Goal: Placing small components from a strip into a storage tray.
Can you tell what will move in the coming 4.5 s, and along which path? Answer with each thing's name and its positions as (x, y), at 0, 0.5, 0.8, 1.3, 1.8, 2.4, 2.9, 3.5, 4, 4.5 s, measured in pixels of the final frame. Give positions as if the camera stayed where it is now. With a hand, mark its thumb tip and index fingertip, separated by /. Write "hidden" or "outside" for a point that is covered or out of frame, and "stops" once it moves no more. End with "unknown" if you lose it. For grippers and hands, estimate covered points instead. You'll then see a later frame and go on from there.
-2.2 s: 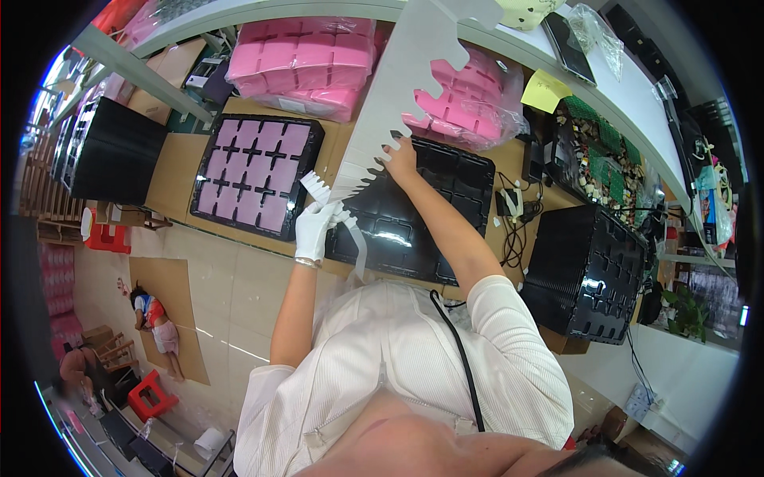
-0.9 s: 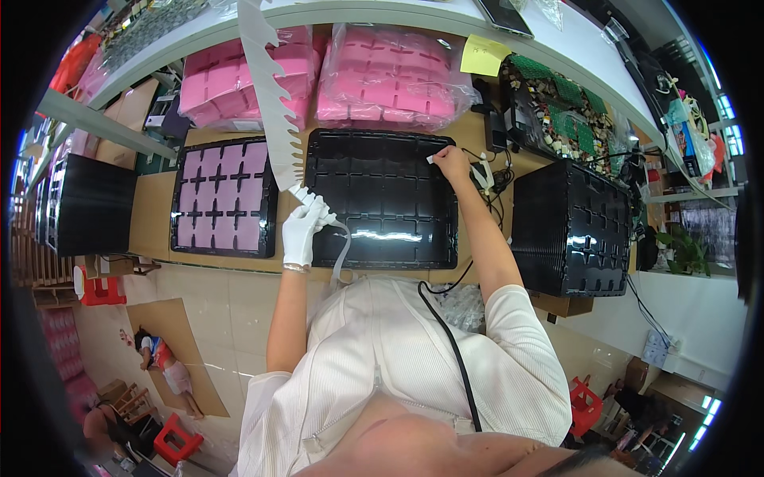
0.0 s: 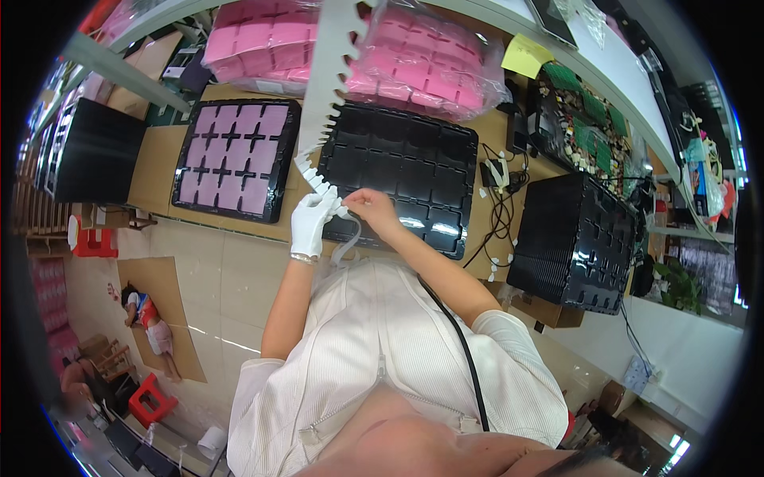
long white strip of adhesive tabs: (320, 101) (326, 116) (322, 112) (324, 115) (334, 106) (327, 104) (318, 103) (375, 104) (179, 91) (156, 143)
left hand: (333, 191)/(331, 197) (298, 193)/(301, 205) (299, 200)/(300, 211) (307, 200)/(307, 210) (346, 196)/(343, 208) (346, 199)/(341, 211) (320, 216)/(315, 221) (342, 271)/(337, 264) (308, 250)/(301, 233) (326, 159)/(326, 151)
right hand: (345, 199)/(345, 202) (337, 222)/(338, 217) (345, 206)/(351, 204) (348, 221)/(350, 219) (363, 223)/(367, 221) (438, 222)/(443, 223) (470, 289)/(479, 284) (437, 89)/(442, 77) (430, 97)/(437, 94) (429, 92)/(437, 92)

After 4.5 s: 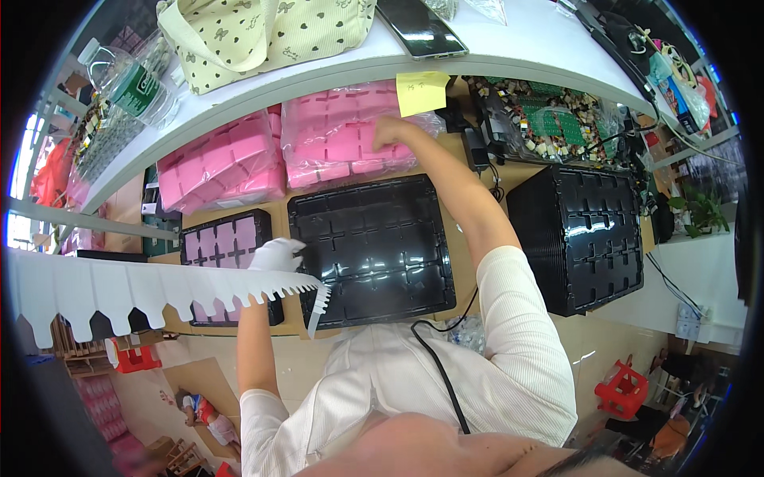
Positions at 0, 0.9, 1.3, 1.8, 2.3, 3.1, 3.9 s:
long white strip of adhesive tabs: (155, 290) (155, 290) (155, 290) (155, 290) (284, 215) (281, 256) (281, 256)
pink slotted foam sheet: (352, 131) (353, 190) (355, 233) (371, 247) (385, 255) (364, 268) (205, 303)
left hand: (300, 256)/(300, 246) (311, 205)/(314, 200) (303, 247)/(307, 239) (323, 268)/(324, 275) (345, 269)/(343, 271) (319, 298)/(315, 316) (330, 267)/(324, 245)
right hand: (374, 147)/(382, 143) (412, 190)/(397, 186) (423, 213)/(387, 210) (433, 248)/(434, 245) (440, 260)/(440, 256) (436, 273)/(446, 262) (420, 246)/(418, 225)

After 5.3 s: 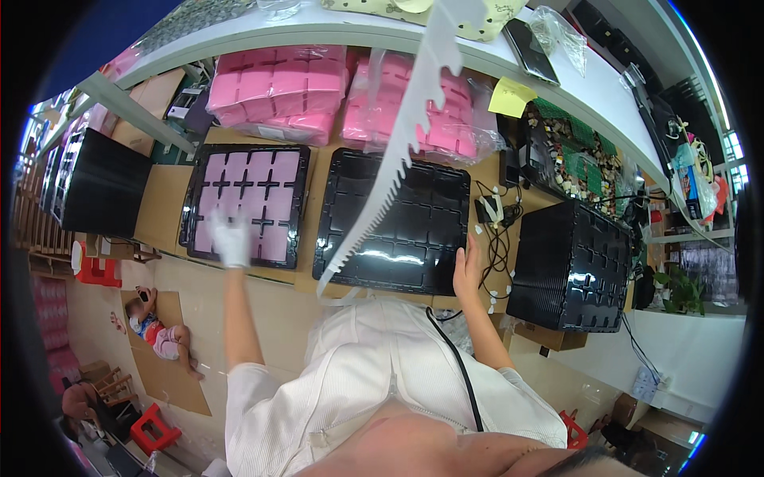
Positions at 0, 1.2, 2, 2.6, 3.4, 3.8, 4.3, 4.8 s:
long white strip of adhesive tabs: (396, 155) (356, 140) (318, 124) (356, 126) (366, 131) (344, 126) (364, 140) (315, 157)
left hand: (248, 218)/(227, 209) (335, 212)/(333, 223) (305, 205)/(304, 207) (321, 209)/(322, 208) (331, 209)/(336, 206) (339, 206)/(339, 203) (341, 217)/(338, 210) (308, 222)/(310, 223)
right hand: (461, 250)/(471, 235) (363, 244)/(367, 241) (362, 176)/(365, 173) (374, 198)/(369, 198) (445, 191)/(449, 191) (444, 191)/(449, 193) (408, 220)/(400, 216) (348, 243)/(350, 239)

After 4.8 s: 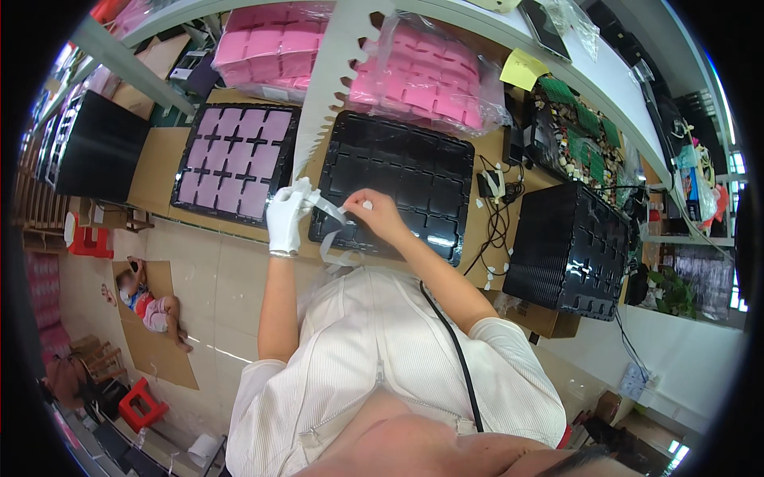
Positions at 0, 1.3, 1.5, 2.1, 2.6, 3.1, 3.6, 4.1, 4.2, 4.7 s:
long white strip of adhesive tabs: (322, 95) (324, 122) (325, 123) (382, 121) (378, 104) (386, 103) (229, 132) (164, 219) (168, 199) (309, 37)
left hand: (305, 184)/(306, 186) (307, 194)/(307, 197) (309, 197)/(309, 199) (345, 189)/(345, 191) (351, 189)/(346, 197) (353, 192)/(348, 194) (303, 236)/(296, 243) (290, 244)/(283, 249) (293, 246)/(285, 247) (275, 208)/(269, 196)
right hand: (345, 208)/(347, 204) (352, 209)/(353, 210) (351, 226)/(351, 226) (368, 219)/(371, 215) (440, 233)/(447, 232) (438, 241)/(442, 240) (466, 314)/(472, 313) (467, 131)/(465, 127) (450, 111)/(447, 103) (445, 103)/(444, 102)

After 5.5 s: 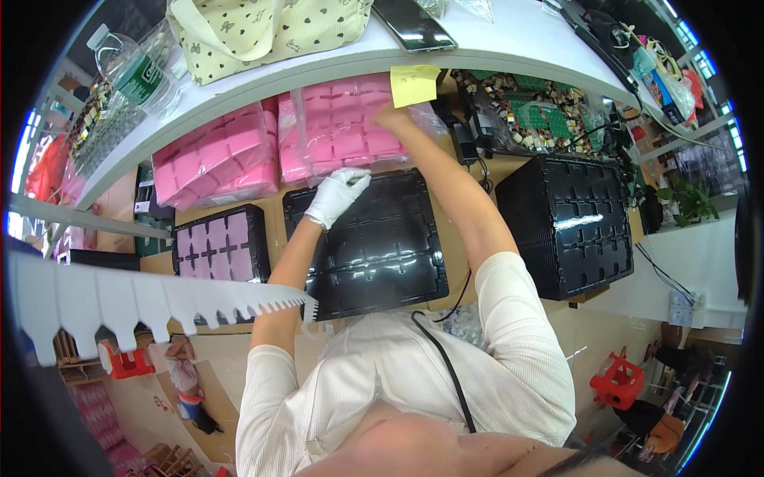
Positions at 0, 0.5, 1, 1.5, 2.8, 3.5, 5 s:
pink slotted foam sheet: (349, 125) (350, 126) (331, 138) (339, 170) (362, 235) (363, 242) (363, 242)
clear plastic bag of pink sheets: (350, 123) (357, 122) (334, 124) (337, 131) stops
left hand: (367, 180)/(363, 173) (311, 123)/(288, 128) (271, 149)/(255, 147) (277, 188)/(306, 175) (310, 289)/(306, 302) (298, 273)/(280, 277) (317, 242)/(310, 224)
right hand: (366, 123)/(375, 116) (351, 126)/(356, 122) (341, 137)/(346, 133) (369, 184)/(383, 162) (425, 260)/(431, 249) (433, 230)/(439, 217) (415, 221)/(414, 205)

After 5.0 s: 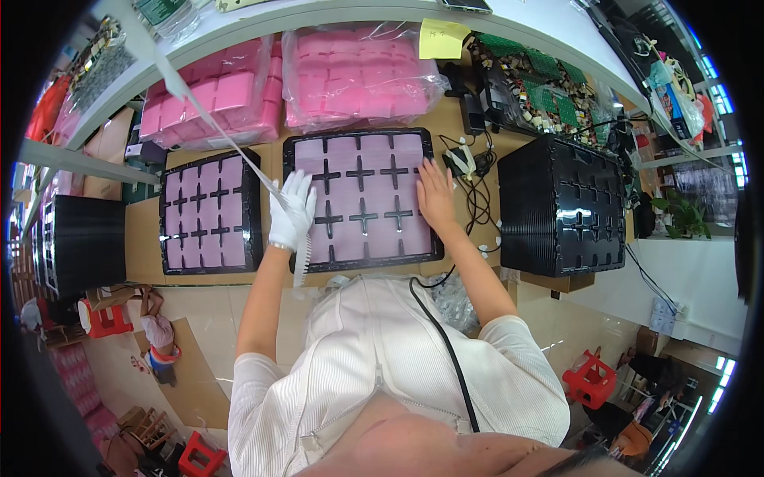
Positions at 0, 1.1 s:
left hand: (313, 193)/(308, 175) (301, 237)/(284, 232)
right hand: (416, 183)/(417, 166) (437, 212)/(446, 200)

